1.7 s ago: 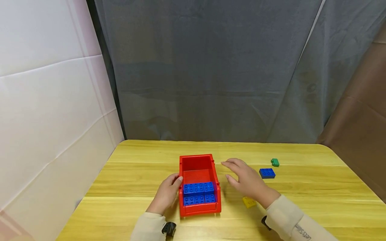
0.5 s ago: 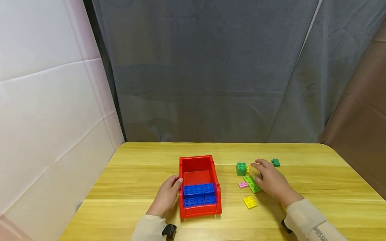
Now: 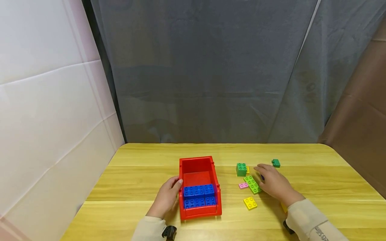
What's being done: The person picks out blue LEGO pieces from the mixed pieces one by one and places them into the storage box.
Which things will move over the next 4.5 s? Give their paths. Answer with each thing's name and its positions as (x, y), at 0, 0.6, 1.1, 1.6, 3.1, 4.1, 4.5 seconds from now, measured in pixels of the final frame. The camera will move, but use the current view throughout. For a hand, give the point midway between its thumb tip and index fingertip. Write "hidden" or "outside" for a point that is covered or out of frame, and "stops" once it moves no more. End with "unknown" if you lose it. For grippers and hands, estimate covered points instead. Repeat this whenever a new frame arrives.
rectangular blue LEGO brick: (264, 177) (264, 177) (264, 176) (265, 175) (267, 176) (240, 167) (231, 169)
right hand: (248, 174) (250, 179) (253, 178) (254, 174) (256, 175) (228, 166) (219, 167)

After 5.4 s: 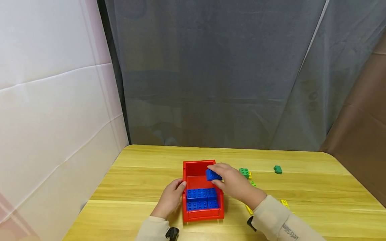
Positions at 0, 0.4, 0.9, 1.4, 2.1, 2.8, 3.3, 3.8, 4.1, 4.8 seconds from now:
rectangular blue LEGO brick: (213, 175) (204, 176) (197, 177) (192, 175) (192, 179) (192, 183) stops
right hand: (201, 174) (192, 176) (185, 176) (181, 174) (180, 179) (180, 182) stops

